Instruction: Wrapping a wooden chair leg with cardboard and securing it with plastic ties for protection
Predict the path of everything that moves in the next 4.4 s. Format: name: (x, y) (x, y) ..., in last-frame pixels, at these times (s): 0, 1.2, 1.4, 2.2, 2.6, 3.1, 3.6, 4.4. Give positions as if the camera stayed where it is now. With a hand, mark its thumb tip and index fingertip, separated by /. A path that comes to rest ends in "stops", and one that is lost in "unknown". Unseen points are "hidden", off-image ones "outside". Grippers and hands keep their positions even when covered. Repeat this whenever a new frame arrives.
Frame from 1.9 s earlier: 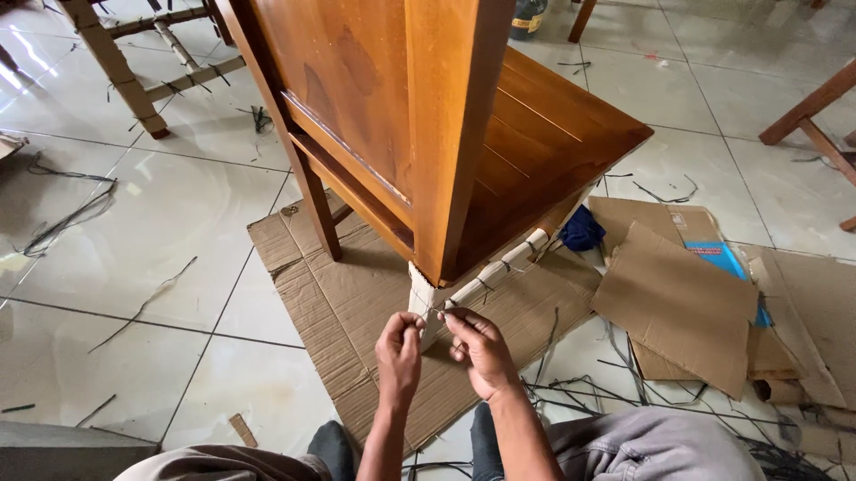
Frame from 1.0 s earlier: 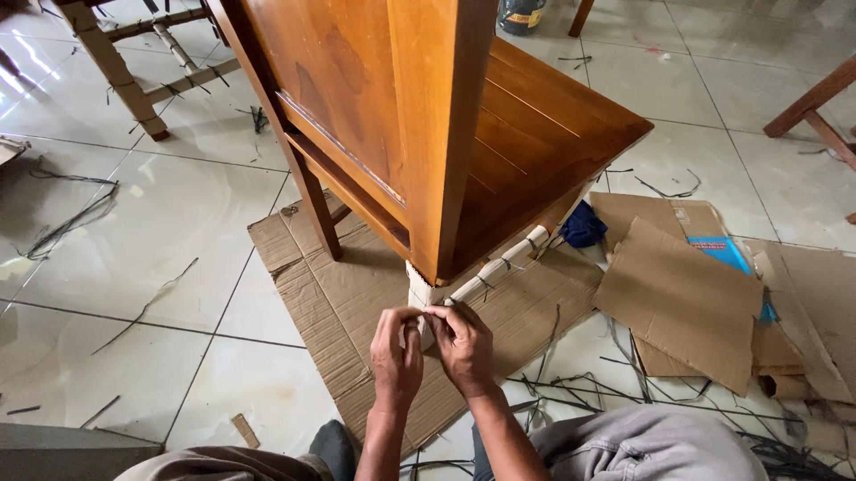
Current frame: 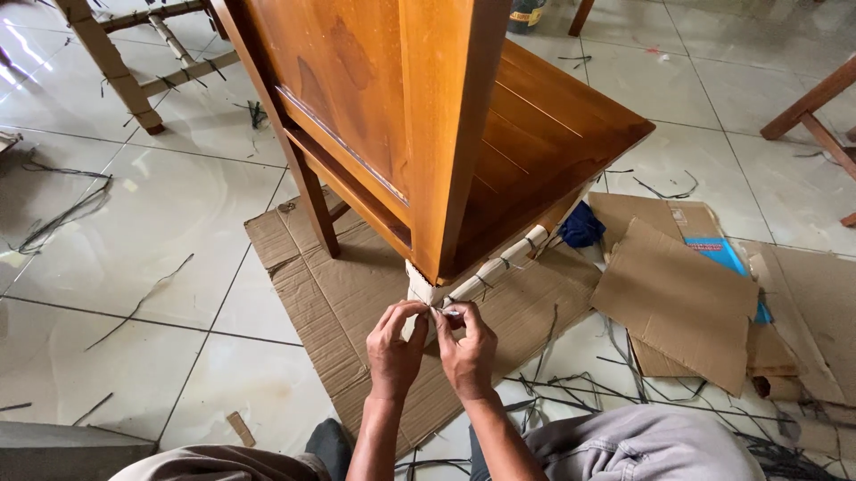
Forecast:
left hand: (423, 320)/(422, 310) (421, 320)/(421, 309) (421, 318)/(418, 307) (421, 316)/(422, 309) (417, 308)/(417, 306) (411, 304)/(413, 301) (420, 305)/(416, 305) (420, 307)/(416, 303)
right hand: (437, 318)/(445, 310) (430, 324)/(430, 309) (432, 324)/(431, 309) (432, 323)/(432, 312) (437, 320)/(438, 314) (449, 322)/(450, 322) (451, 327)/(455, 336) (445, 347)/(442, 350)

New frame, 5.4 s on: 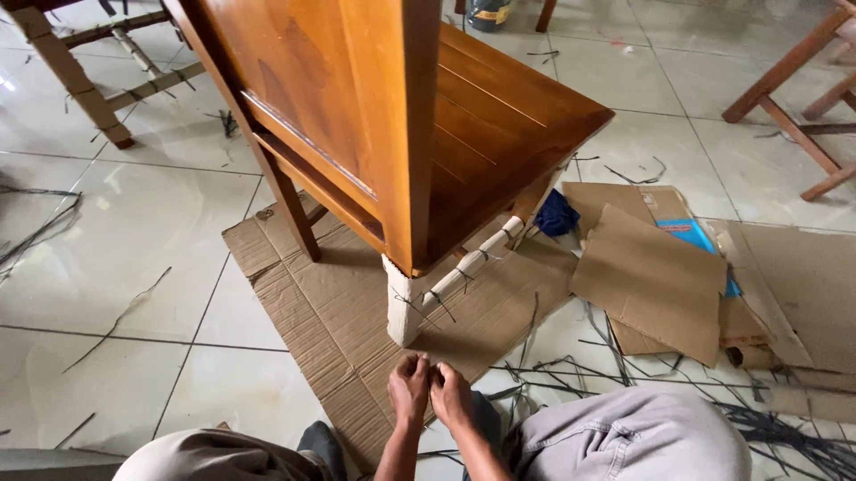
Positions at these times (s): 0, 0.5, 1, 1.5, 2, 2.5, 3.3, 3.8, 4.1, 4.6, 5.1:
black plastic tie: hidden hidden hidden hidden hidden hidden hidden (558, 408) (558, 403) (543, 384) (552, 391)
left hand: (422, 357)/(424, 361) (447, 386)/(446, 391) (463, 404)/(462, 409) (488, 408)/(485, 413) (500, 424)/(498, 423) (507, 426)/(511, 418) (516, 429)/(516, 427) (543, 415)/(539, 409) (556, 398)/(560, 401) (517, 356)/(521, 360) (534, 363)/(538, 372)
right hand: (431, 373)/(433, 373) (450, 395)/(458, 404) (473, 407)/(476, 412) (494, 414)/(494, 415) (504, 435)/(505, 445) (517, 438)/(521, 433) (545, 427)/(542, 418) (568, 409)/(562, 405) (557, 408)/(551, 405) (592, 430)/(575, 431) (570, 404)/(577, 397)

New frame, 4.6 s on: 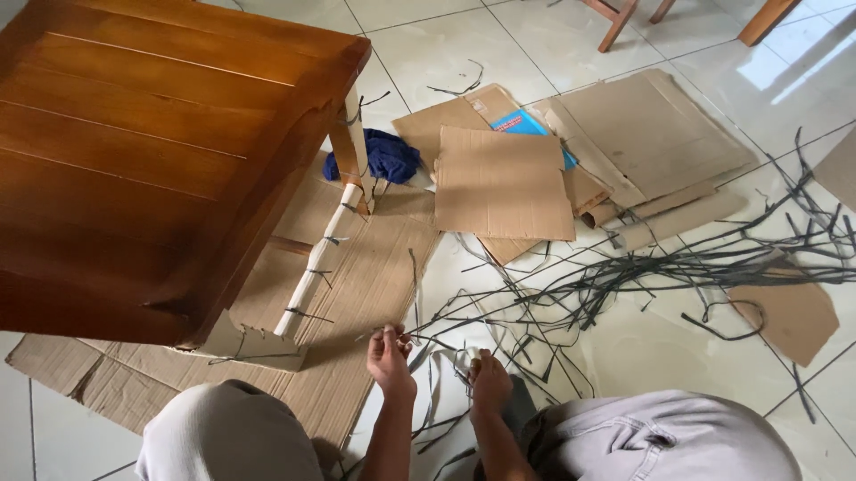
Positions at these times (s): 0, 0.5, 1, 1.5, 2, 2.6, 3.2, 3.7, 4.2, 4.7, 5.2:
black plastic tie: (425, 339) (433, 343) (396, 347) (328, 367) (309, 333) (273, 356) (237, 374) (260, 361) (251, 382) stops
left hand: (389, 329)/(394, 330) (405, 328)/(412, 334) (381, 336)/(391, 341) (304, 359)/(313, 356) (204, 384)/(205, 374) (201, 330)/(221, 330) (201, 381)/(213, 370) (232, 388)/(236, 380) (245, 387)/(251, 383) (255, 393)/(261, 394) (260, 392)/(268, 392)
right hand: (485, 353)/(472, 363) (452, 346)/(458, 334) (401, 352)/(401, 358) (347, 374)/(345, 386) (329, 352)/(326, 360) (228, 343)/(226, 348) (260, 352)/(262, 347) (266, 387)/(268, 379) (255, 415)/(261, 412) (264, 396)/(265, 390) (245, 383)/(259, 377)

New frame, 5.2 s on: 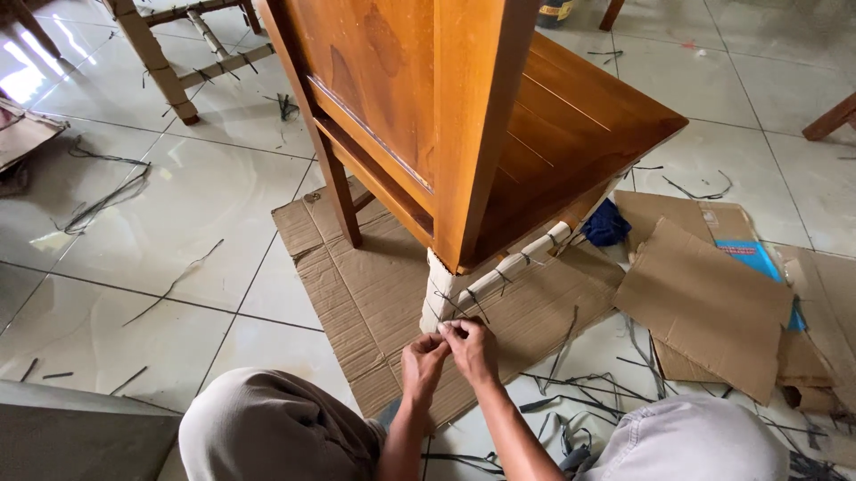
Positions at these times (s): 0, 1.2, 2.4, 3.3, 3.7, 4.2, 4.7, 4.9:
left hand: (449, 341)/(451, 345) (437, 329)/(443, 335) (435, 334)/(435, 335) (419, 319)/(437, 319) (427, 326)/(439, 326) (428, 327)/(442, 322) (440, 339)/(446, 324) (443, 337)/(440, 328)
right hand: (442, 327)/(447, 329) (449, 346)/(452, 346) (448, 333)/(437, 327) (445, 332)/(445, 328) (445, 329)/(444, 333) (444, 328)/(447, 336) stops

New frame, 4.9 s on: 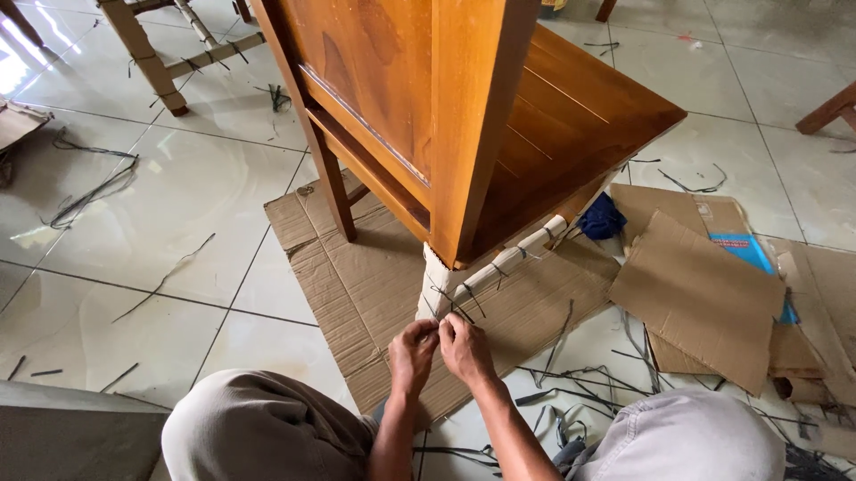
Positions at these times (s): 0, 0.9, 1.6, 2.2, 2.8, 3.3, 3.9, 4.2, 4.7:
left hand: (439, 334)/(436, 324) (412, 315)/(410, 315) (416, 314)/(416, 313) (415, 315)/(419, 313) (412, 308)/(411, 309) (423, 321)/(426, 321) (424, 318)/(429, 318) stops
right hand: (443, 325)/(446, 333) (450, 322)/(449, 323) (445, 327)/(439, 329) (449, 327)/(441, 325) (448, 324)/(446, 326) (445, 326)/(435, 319) stops

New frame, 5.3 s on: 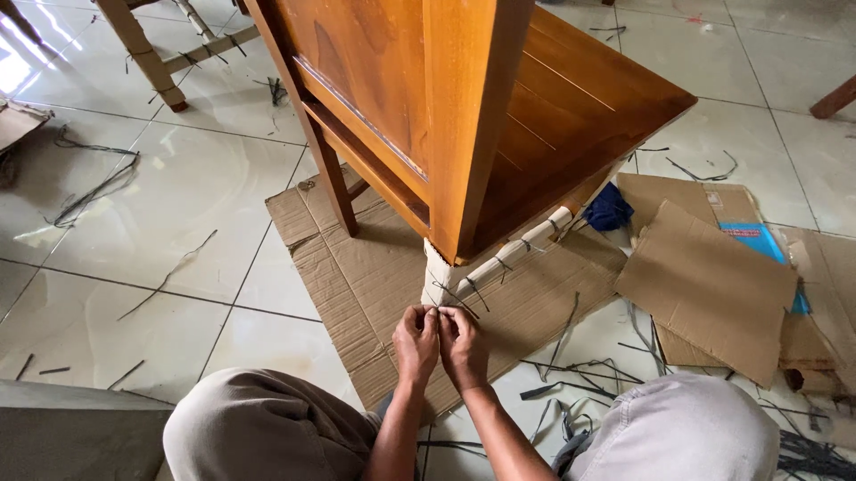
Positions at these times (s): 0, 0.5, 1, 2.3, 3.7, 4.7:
left hand: (431, 313)/(433, 312) (434, 313)/(434, 312) (431, 315)/(434, 309) (428, 301)/(427, 302) (442, 318)/(447, 322) (519, 393)/(516, 397)
right hand: (440, 316)/(437, 312) (440, 318)/(439, 316) (441, 318)/(438, 316) (447, 341)/(445, 336) (442, 371)/(443, 372) (537, 389)/(544, 381)

